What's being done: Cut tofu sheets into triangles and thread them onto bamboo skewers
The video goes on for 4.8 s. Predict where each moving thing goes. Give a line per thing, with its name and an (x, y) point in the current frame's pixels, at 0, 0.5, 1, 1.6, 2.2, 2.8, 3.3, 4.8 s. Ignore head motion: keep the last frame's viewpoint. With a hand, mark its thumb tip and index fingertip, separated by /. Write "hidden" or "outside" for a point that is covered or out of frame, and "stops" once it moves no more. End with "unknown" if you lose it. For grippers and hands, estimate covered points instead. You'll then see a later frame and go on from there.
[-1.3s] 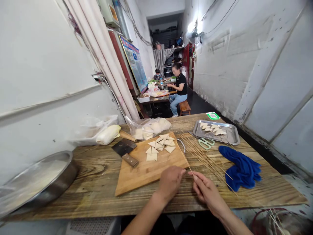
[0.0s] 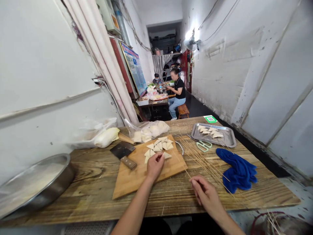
bamboo skewer: (186, 176) (176, 179) (183, 175) (189, 175) (191, 179) (185, 193) (177, 191) (175, 190)
tofu triangle: (167, 155) (153, 154) (158, 158) (166, 164) (168, 167) (158, 160) (159, 161) (161, 162)
left hand: (163, 155)/(164, 154) (147, 152)/(150, 150) (166, 161)/(171, 151) (169, 165)/(167, 159) (168, 168)/(167, 159) (156, 157)/(158, 156) (156, 158)/(157, 158) (157, 158)/(159, 160)

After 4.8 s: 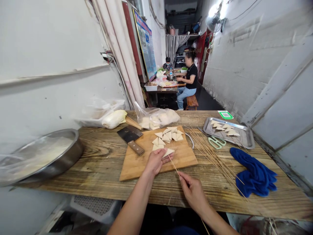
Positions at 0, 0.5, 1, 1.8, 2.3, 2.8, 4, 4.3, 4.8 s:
bamboo skewer: (185, 185) (182, 186) (179, 186) (178, 180) (183, 168) (183, 168) (186, 186) stops
tofu triangle: (169, 152) (169, 152) (169, 153) (168, 154) (177, 161) (179, 162) (178, 175) stops
tofu triangle: (156, 141) (156, 141) (156, 141) (156, 141) (156, 141) (157, 141) (161, 150) (162, 150) (165, 153)
left hand: (168, 149)/(169, 151) (168, 149)/(169, 152) (168, 150)/(170, 152) (168, 151)/(169, 153) (159, 142)/(153, 143) (158, 142)/(155, 141) (161, 148)/(161, 147) (161, 148)/(162, 148) (163, 149)/(165, 150)
right hand: (180, 178)/(175, 172) (177, 175)/(173, 170) (175, 173)/(171, 171) (174, 168)/(170, 172) (180, 168)/(176, 171) (183, 168)/(178, 170) (184, 182)/(178, 185) (183, 182)/(178, 186) (184, 183)/(179, 189)

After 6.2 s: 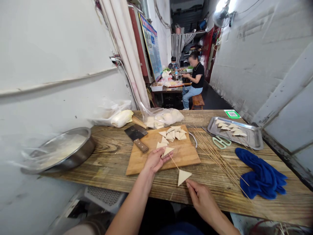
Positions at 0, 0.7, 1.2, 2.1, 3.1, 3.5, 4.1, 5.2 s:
bamboo skewer: (189, 186) (189, 185) (188, 182) (187, 175) stops
tofu triangle: (183, 176) (183, 176) (182, 173) (183, 167) stops
tofu triangle: (168, 151) (170, 154) (175, 155) (179, 159) (180, 158) (180, 158) (181, 158) (178, 160)
left hand: (165, 149)/(167, 148) (169, 151)/(170, 151) (174, 153)/(174, 154) (179, 156)/(181, 158) (166, 149)/(161, 144) (168, 152)/(163, 147) (165, 152)/(163, 146) (164, 155)/(165, 149)
right hand: (188, 184)/(182, 186) (187, 183)/(181, 185) (187, 181)/(180, 178) (186, 176)/(181, 172) (187, 172)/(182, 171) (187, 172)/(182, 170) (188, 172)/(183, 170) (187, 174)/(181, 173)

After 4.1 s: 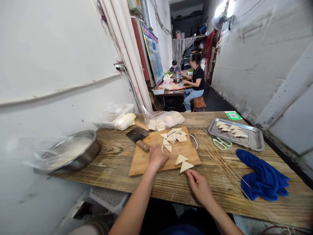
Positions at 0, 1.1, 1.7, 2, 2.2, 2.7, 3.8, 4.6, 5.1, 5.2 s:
bamboo skewer: (189, 174) (188, 174) (186, 177) (186, 177) (186, 176) (185, 176) (184, 177) (183, 177) stops
tofu triangle: (186, 166) (184, 168) (182, 171) (181, 171) (181, 171) stops
tofu triangle: (181, 159) (178, 161) (175, 164) stops
left hand: (166, 154)/(164, 147) (165, 156)/(166, 151) (163, 148)/(164, 148) (163, 148)/(164, 147) (163, 148)/(164, 147) (163, 147)/(165, 147) (165, 149)/(167, 150) stops
right hand: (188, 173)/(183, 171) (187, 175)/(182, 174) (185, 178)/(180, 179) (185, 177)/(180, 181) (185, 177)/(180, 182) (185, 177)/(181, 181) (184, 176)/(181, 182) (183, 179)/(179, 178) stops

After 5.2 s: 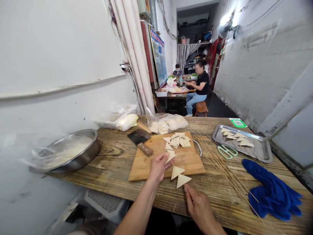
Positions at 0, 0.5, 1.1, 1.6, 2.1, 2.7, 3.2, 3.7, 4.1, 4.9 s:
bamboo skewer: (185, 186) (185, 186) (185, 186) (186, 185) (186, 184) (196, 181) (196, 181) (193, 183) stops
tofu triangle: (182, 180) (182, 180) (182, 180) (183, 180) (184, 178) (194, 176) (194, 175) (190, 177) stops
tofu triangle: (177, 171) (176, 172) (177, 171) (178, 171) (179, 169) (189, 167) (189, 166) (185, 168) (184, 168) (187, 167)
tofu triangle: (171, 157) (170, 157) (171, 157) (173, 158) (176, 161) (187, 158) (186, 158) (181, 158) stops
left hand: (169, 154)/(171, 154) (168, 155)/(169, 155) (170, 155)/(170, 156) (172, 156)/(173, 157) (175, 158)/(177, 160) (173, 156)/(173, 151) (174, 156)/(172, 152) (185, 160)/(185, 160) (182, 159)/(182, 157) (188, 166)/(190, 167)
right hand: (187, 190)/(181, 184) (187, 190)/(181, 184) (187, 190)/(182, 183) (188, 190)/(182, 183) (189, 189)/(184, 182) (196, 183)/(191, 178) (197, 184)/(191, 179) (193, 186)/(185, 179) stops

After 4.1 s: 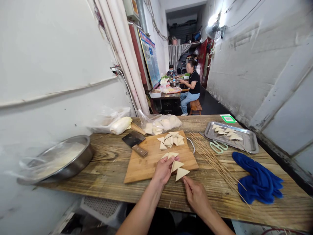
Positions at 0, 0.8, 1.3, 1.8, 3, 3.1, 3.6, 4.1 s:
bamboo skewer: (184, 178) (185, 178) (185, 178) (187, 176) (236, 135) (237, 135) (235, 139) (235, 139)
tofu triangle: (181, 173) (183, 172) (182, 172) (185, 170) (233, 134) (233, 134) (234, 137) (234, 137)
tofu triangle: (177, 165) (179, 163) (178, 162) (178, 161) (228, 130) (229, 130) (230, 134) (230, 134)
tofu triangle: (173, 155) (173, 155) (173, 154) (175, 153) (225, 126) (226, 126) (227, 130) (227, 130)
left hand: (175, 156)/(176, 155) (181, 163)/(183, 164) (181, 162)/(182, 163) (187, 171)/(188, 172) (171, 164)/(172, 160) (170, 162)/(171, 157) (170, 159)/(171, 155) (168, 161)/(169, 157)
right hand: (186, 182)/(179, 176) (186, 181)/(180, 175) (186, 182)/(180, 176) (187, 181)/(181, 175) (237, 135)/(238, 140) (236, 134)/(238, 139) (221, 164)/(222, 169) unknown

